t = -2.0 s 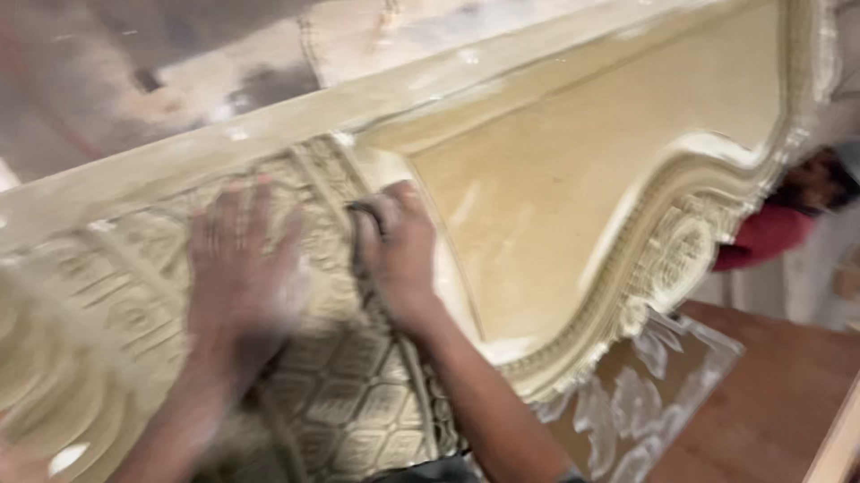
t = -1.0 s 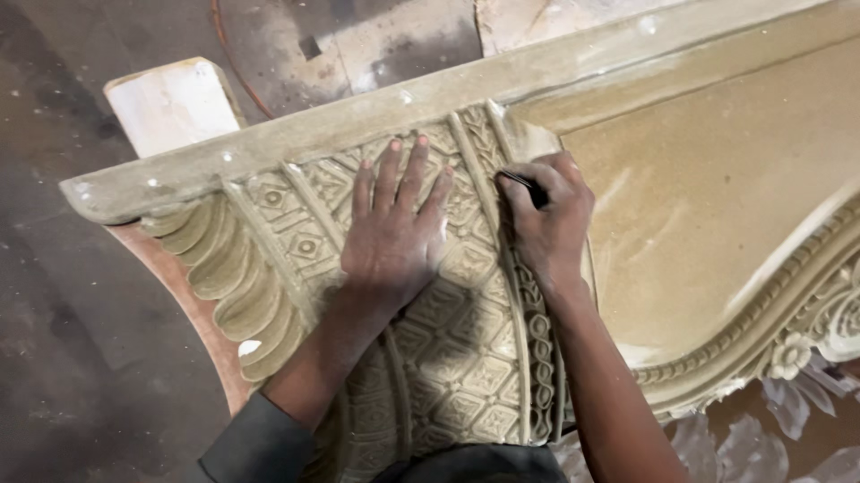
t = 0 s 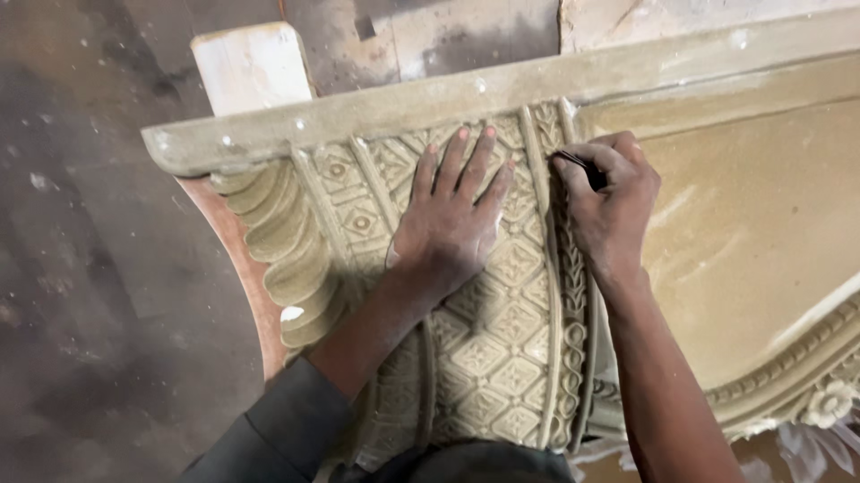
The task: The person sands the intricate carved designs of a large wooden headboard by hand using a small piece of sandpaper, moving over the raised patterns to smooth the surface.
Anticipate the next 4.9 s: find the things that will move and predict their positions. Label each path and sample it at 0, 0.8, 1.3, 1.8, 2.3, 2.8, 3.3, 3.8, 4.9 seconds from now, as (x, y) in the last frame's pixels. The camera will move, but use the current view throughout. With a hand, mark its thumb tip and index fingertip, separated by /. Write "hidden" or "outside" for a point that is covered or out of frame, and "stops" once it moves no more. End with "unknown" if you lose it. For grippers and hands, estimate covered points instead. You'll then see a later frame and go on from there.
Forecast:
small folded black sandpaper: (586, 169) (569, 133) (570, 119) (603, 227) (582, 209) (580, 202) (583, 236) (571, 226) (592, 209)
left hand: (493, 218)/(509, 163) (490, 218)/(505, 159) (486, 213)/(503, 152) (496, 218)/(508, 154) (502, 219)/(497, 153) stops
right hand: (562, 158)/(568, 147) (552, 127)/(555, 119) (553, 113)/(558, 102) (579, 219)/(585, 211) (559, 202)/(560, 189) (563, 189)/(567, 183) (564, 224)/(569, 217) (558, 222)/(559, 212) (575, 203)/(580, 196)

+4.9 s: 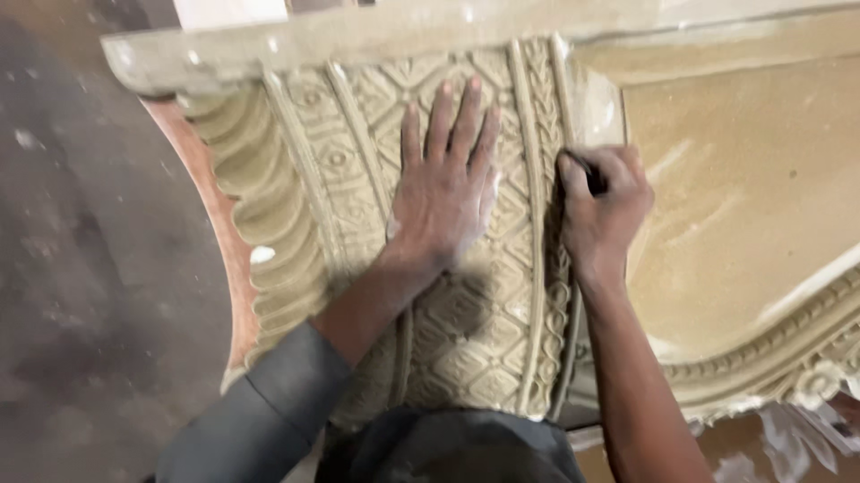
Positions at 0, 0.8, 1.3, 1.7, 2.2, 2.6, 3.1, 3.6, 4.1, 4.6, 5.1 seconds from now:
small folded black sandpaper: (589, 172) (580, 196) (580, 195) (586, 194) (590, 174) (567, 211) (594, 210) (580, 217) (576, 223) (578, 234) (590, 226)
right hand: (571, 165)/(577, 159) (557, 182)/(560, 173) (559, 184)/(567, 175) (562, 182)/(568, 173) (571, 171)/(575, 168) (554, 203)/(558, 194) (564, 201)/(567, 194) (561, 197)/(568, 192) (555, 211)/(558, 204) (559, 218)/(560, 209) (564, 214)/(572, 205)

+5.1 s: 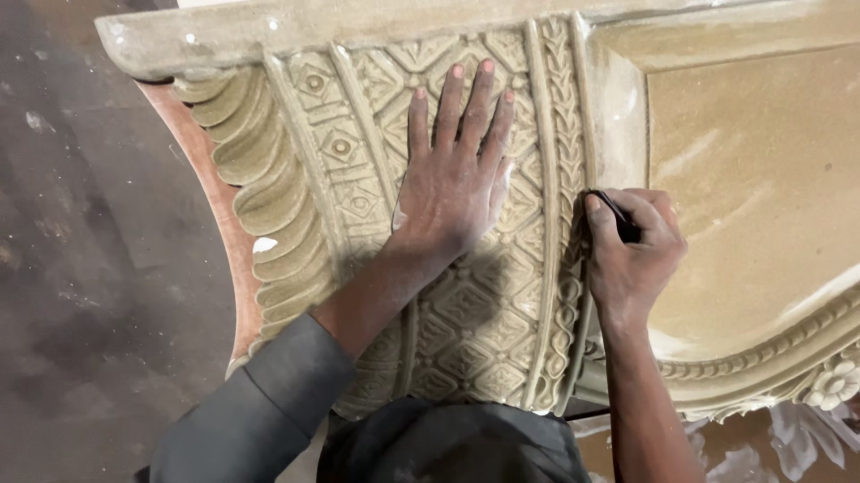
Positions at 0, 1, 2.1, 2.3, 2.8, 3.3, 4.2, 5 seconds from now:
small folded black sandpaper: (619, 216) (583, 222) (601, 229) (593, 243) (595, 243) (600, 254) (581, 239) (600, 248)
right hand: (591, 203)/(600, 194) (570, 212)/(573, 204) (582, 213)/(589, 209) (580, 216)/(581, 216) (575, 231)/(580, 224) (579, 237)/(586, 227) (570, 240)/(570, 232) (583, 234)/(589, 232)

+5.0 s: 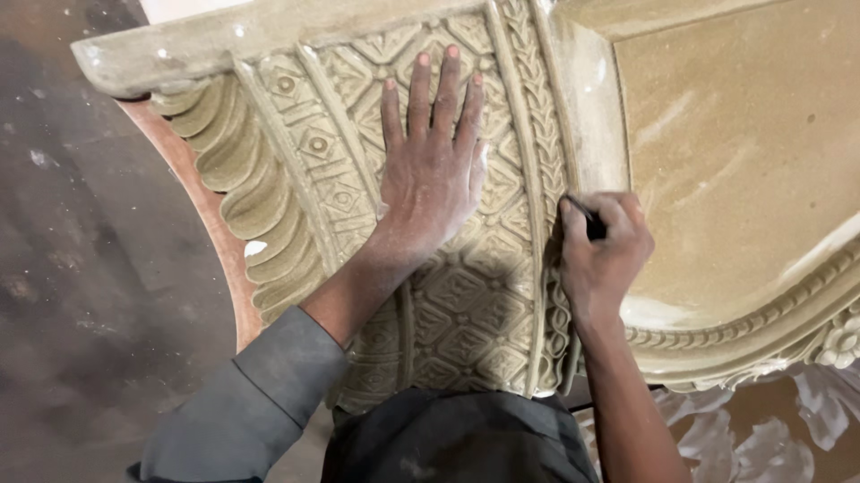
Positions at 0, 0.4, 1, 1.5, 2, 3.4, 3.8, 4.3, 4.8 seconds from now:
small folded black sandpaper: (589, 217) (595, 223) (575, 235) (584, 229) (578, 240) (585, 240) (592, 238) (588, 291) (578, 270)
left hand: (488, 144)/(476, 75) (486, 141)/(476, 74) (484, 138)/(474, 71) (483, 132)/(473, 63) (482, 129)/(473, 65) (478, 131)/(475, 65) stops
right hand: (570, 205)/(577, 202) (578, 209)/(584, 206) (562, 222)/(562, 211) (565, 213)/(572, 208) (565, 223)/(569, 213) (568, 223)/(573, 219) (572, 229)/(580, 224) (573, 274)/(578, 270) (566, 261)/(567, 255)

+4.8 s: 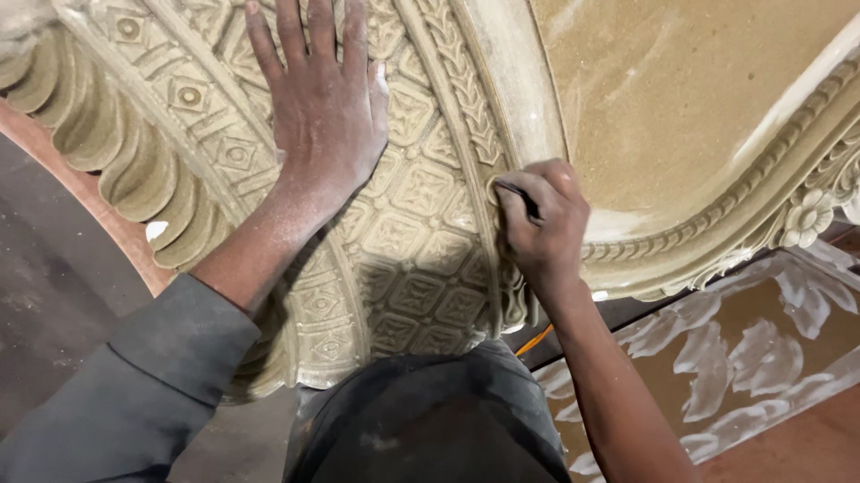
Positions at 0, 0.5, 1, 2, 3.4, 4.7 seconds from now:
small folded black sandpaper: (523, 199) (519, 199) (515, 212) (531, 217) (531, 242) (509, 241)
right hand: (508, 191)/(508, 185) (502, 194)/(504, 185) (500, 195)/(499, 190) (509, 204)/(510, 196) (513, 230)/(517, 223) (498, 227)/(498, 218)

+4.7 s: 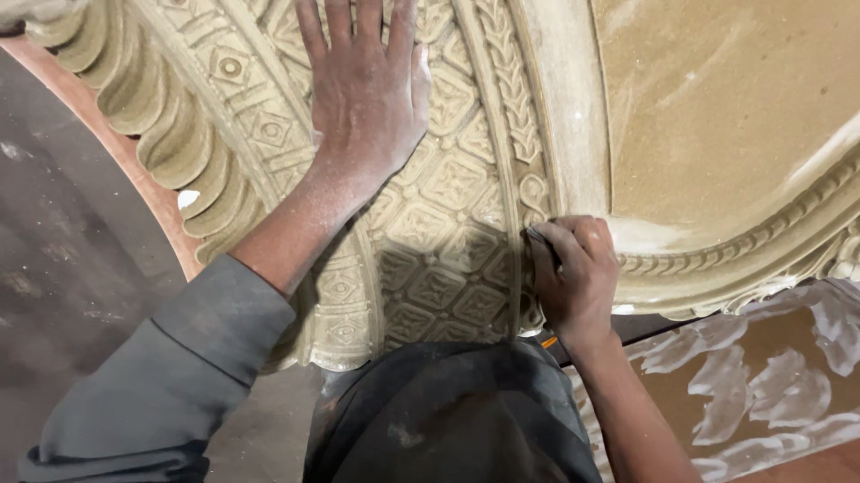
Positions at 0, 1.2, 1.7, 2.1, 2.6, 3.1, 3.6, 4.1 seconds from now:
small folded black sandpaper: (547, 247) (577, 250) (583, 264) (582, 257) (576, 238) (610, 262) (577, 270) (575, 272)
left hand: (420, 45)/outside (477, 202)/(471, 142) (480, 201)/(479, 144) stops
right hand: (536, 231)/(538, 221) (562, 248)/(562, 239) (570, 257)/(572, 249) (570, 248)/(570, 242) (564, 233)/(564, 229) (592, 243)/(595, 239) (573, 264)/(574, 256) (561, 264)/(562, 256)

